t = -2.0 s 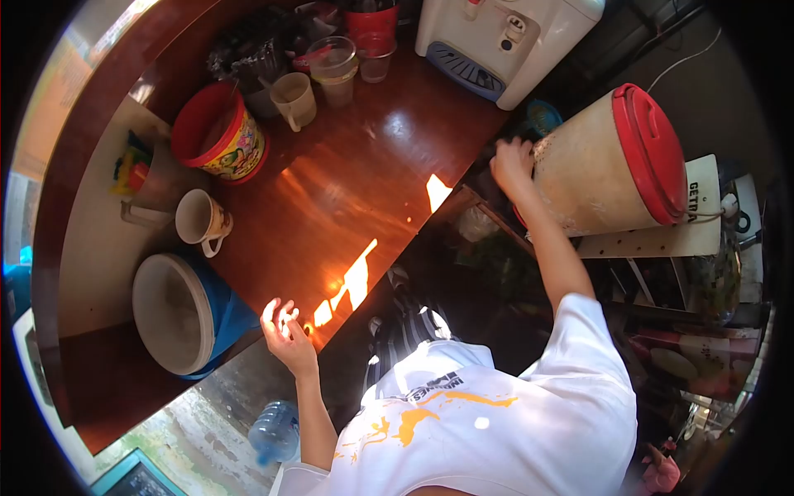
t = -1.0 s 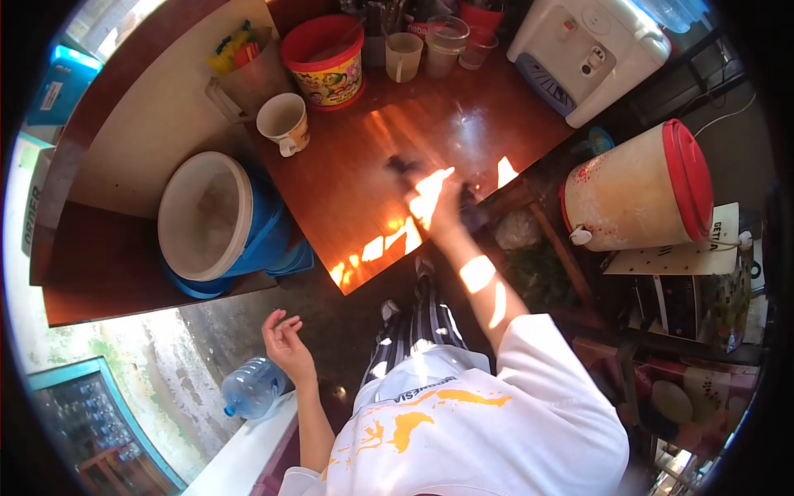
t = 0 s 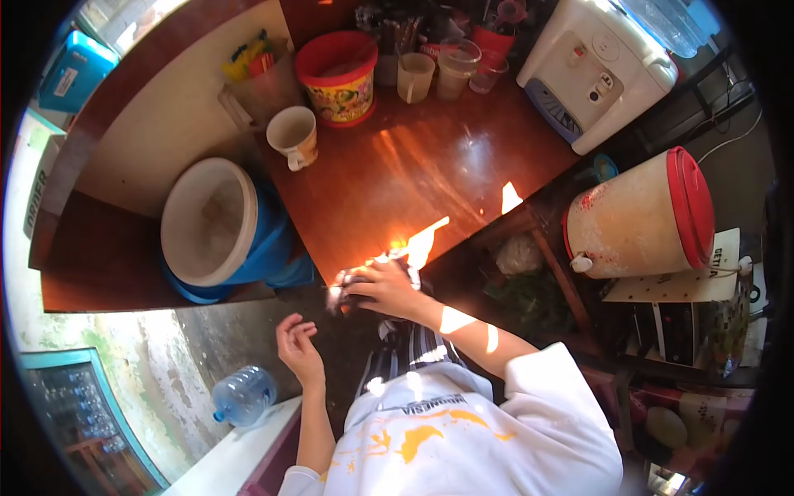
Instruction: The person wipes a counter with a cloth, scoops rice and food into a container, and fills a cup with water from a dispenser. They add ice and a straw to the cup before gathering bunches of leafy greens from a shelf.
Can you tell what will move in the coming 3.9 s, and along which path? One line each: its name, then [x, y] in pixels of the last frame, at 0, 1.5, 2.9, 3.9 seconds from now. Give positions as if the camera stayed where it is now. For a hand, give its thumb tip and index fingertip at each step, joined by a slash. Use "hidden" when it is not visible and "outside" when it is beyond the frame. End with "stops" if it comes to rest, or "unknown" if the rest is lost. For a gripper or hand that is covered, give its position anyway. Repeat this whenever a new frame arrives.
dark cloth: [366, 283] [440, 224] outside outside
left hand: [299, 328]/[298, 317] [394, 227]/[389, 216] [479, 370]/[486, 376] [444, 423]/[447, 426]
right hand: [362, 301]/[353, 292] [402, 220]/[402, 208] outside outside

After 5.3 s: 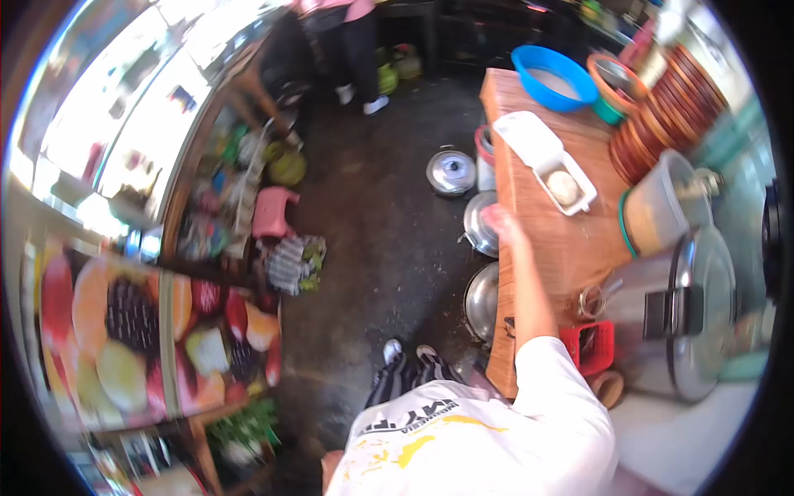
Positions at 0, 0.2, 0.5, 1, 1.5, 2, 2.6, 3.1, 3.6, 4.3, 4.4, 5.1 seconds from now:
metal spoon: hidden hidden hidden hidden [663, 209] [689, 211] [688, 211] [691, 202] [658, 147] [595, 182] [606, 174] [689, 194]
left hand: [348, 455]/[341, 452] [315, 405]/[316, 406] [307, 284]/[309, 282] [399, 196]/[402, 198] [448, 151]/[451, 155] [453, 140]/[454, 143] [448, 139]/[449, 143] [488, 123]/[487, 129] [507, 120]/[508, 126] [511, 116]/[512, 124] [512, 116]/[513, 124] [457, 137]/[454, 142]
right hand: [494, 208]/[490, 207] [467, 211]/[462, 211] [586, 155]/[568, 166] [680, 196]/[678, 198] [660, 207]/[660, 216] [693, 219]/[693, 223] [695, 222]/[692, 224] [694, 214]/[690, 213] [666, 159]/[660, 165] [587, 196]/[591, 195] [601, 191]/[602, 191] [613, 195]/[613, 202]

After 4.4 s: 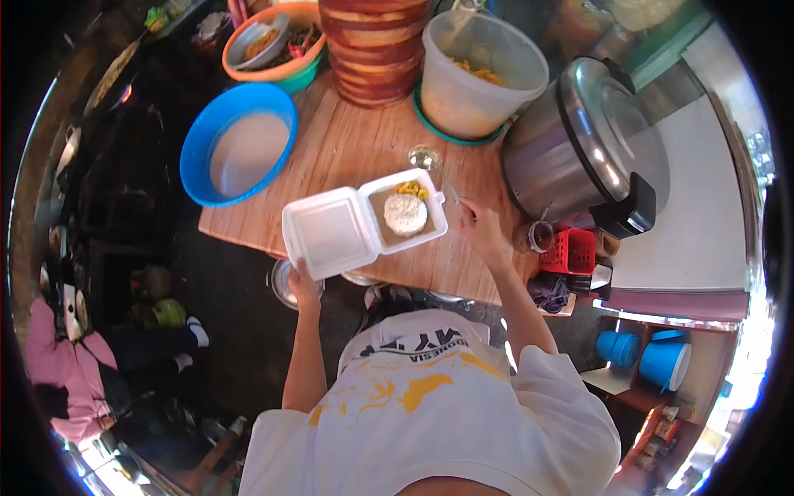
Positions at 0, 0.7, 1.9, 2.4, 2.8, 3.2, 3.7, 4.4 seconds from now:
metal spoon: [442, 179] [542, 93] hidden hidden hidden hidden hidden hidden
left hand: [300, 257]/[305, 253] [299, 315]/[302, 317] [524, 353]/[520, 355] [577, 392]/[576, 390] [511, 434]/[507, 433] [555, 412]/[551, 411] [590, 399]/[587, 396] [628, 431]/[626, 430]
right hand: [465, 203]/[460, 196] [496, 210]/[497, 208] [467, 441]/[464, 441] [500, 447]/[500, 447] [448, 375]/[448, 372] [452, 445]/[452, 442] [501, 434]/[497, 431] [629, 481]/[629, 479]

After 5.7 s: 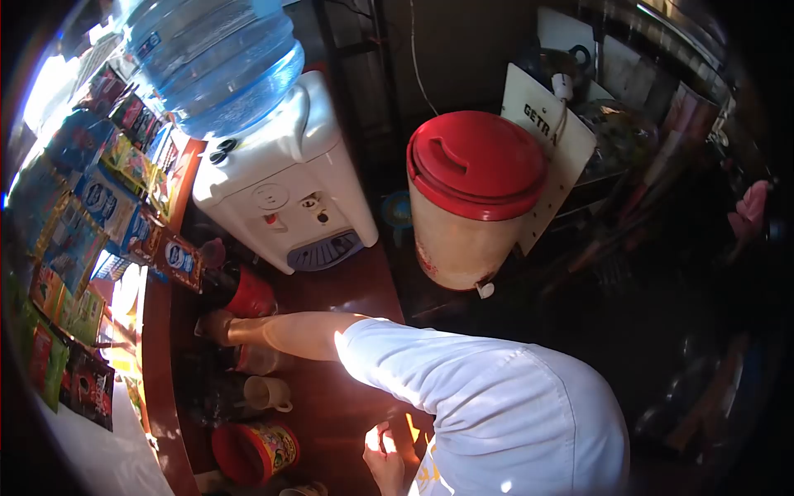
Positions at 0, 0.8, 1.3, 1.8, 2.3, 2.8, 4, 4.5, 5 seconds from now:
clear plastic bag: hidden hidden [210, 321] [348, 383] [643, 334] [702, 348] [753, 312] [754, 311] [749, 302]
left hand: [387, 433]/[384, 424] [375, 408]/[371, 395] [377, 425]/[369, 416] [316, 405]/[327, 382] [654, 323]/[644, 296] [701, 327]/[703, 305] [758, 292]/[756, 294] [758, 311]/[759, 307] [757, 292]/[756, 292]
right hand: [216, 336]/[213, 336] [224, 323]/[223, 325] [222, 303]/[222, 306] [354, 348]/[332, 341] [645, 368]/[638, 359] [711, 347]/[709, 345] [750, 330]/[746, 325] [755, 311]/[755, 312] [753, 302]/[751, 303]

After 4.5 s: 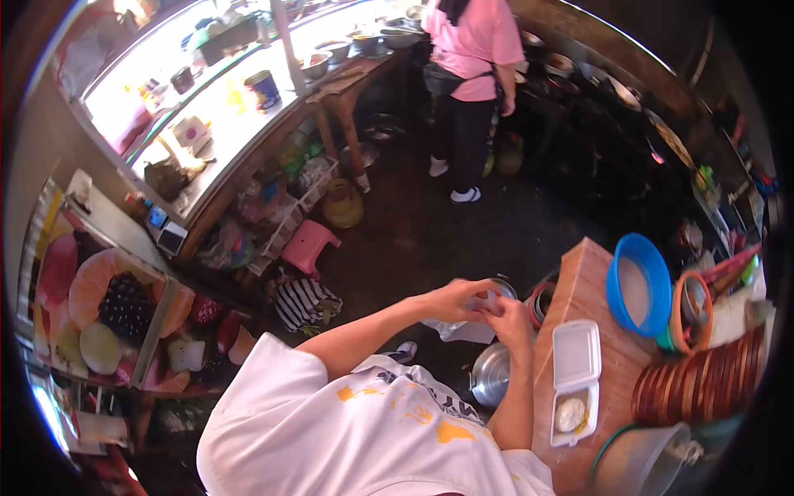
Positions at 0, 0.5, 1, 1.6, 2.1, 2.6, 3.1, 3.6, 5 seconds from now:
clear plastic bag: [464, 322] [450, 293] [470, 301] [541, 315] [586, 323] [584, 341] [582, 350] [576, 353] hidden
left hand: [482, 316]/[489, 295] [470, 253]/[469, 253] [491, 255]/[483, 260] [539, 275]/[538, 281] [573, 299]/[579, 297] [597, 313]/[596, 313] [572, 322]/[574, 324] [559, 356]/[560, 347] [181, 273]/[197, 295]
right hand: [481, 310]/[485, 308] [482, 271]/[478, 275] [505, 273]/[498, 275] [555, 297]/[546, 301] [599, 329]/[603, 326] [597, 337]/[589, 335] [606, 347]/[600, 350] [596, 364]/[598, 364] [443, 243]/[434, 231]

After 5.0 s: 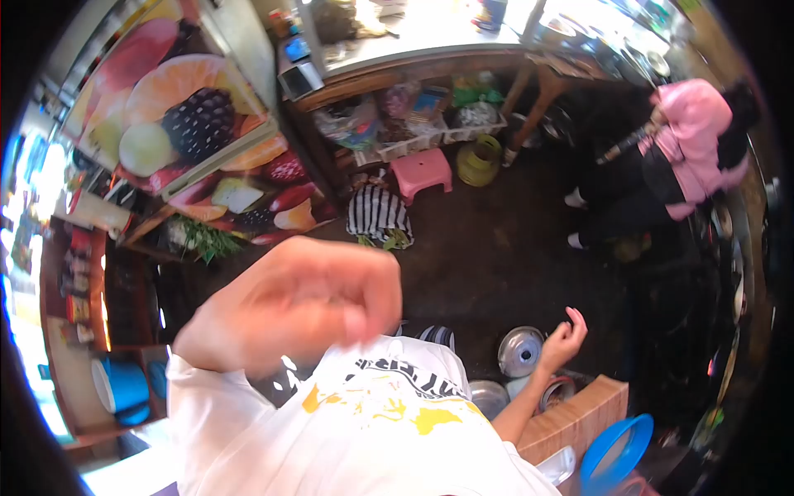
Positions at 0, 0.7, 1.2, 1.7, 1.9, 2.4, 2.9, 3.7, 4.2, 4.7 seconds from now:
left hand: [371, 327]/[363, 344] outside/[235, 495] outside/[213, 493] [90, 449]/[98, 448] unknown
right hand: [568, 327]/[571, 312] [468, 214]/[456, 204] [460, 220]/[446, 213] [303, 244]/[288, 241] [227, 273]/[217, 275] [181, 250]/[176, 253] [143, 248]/[140, 249] [187, 289]/[189, 286] [210, 264]/[215, 254] [209, 259]/[213, 252]

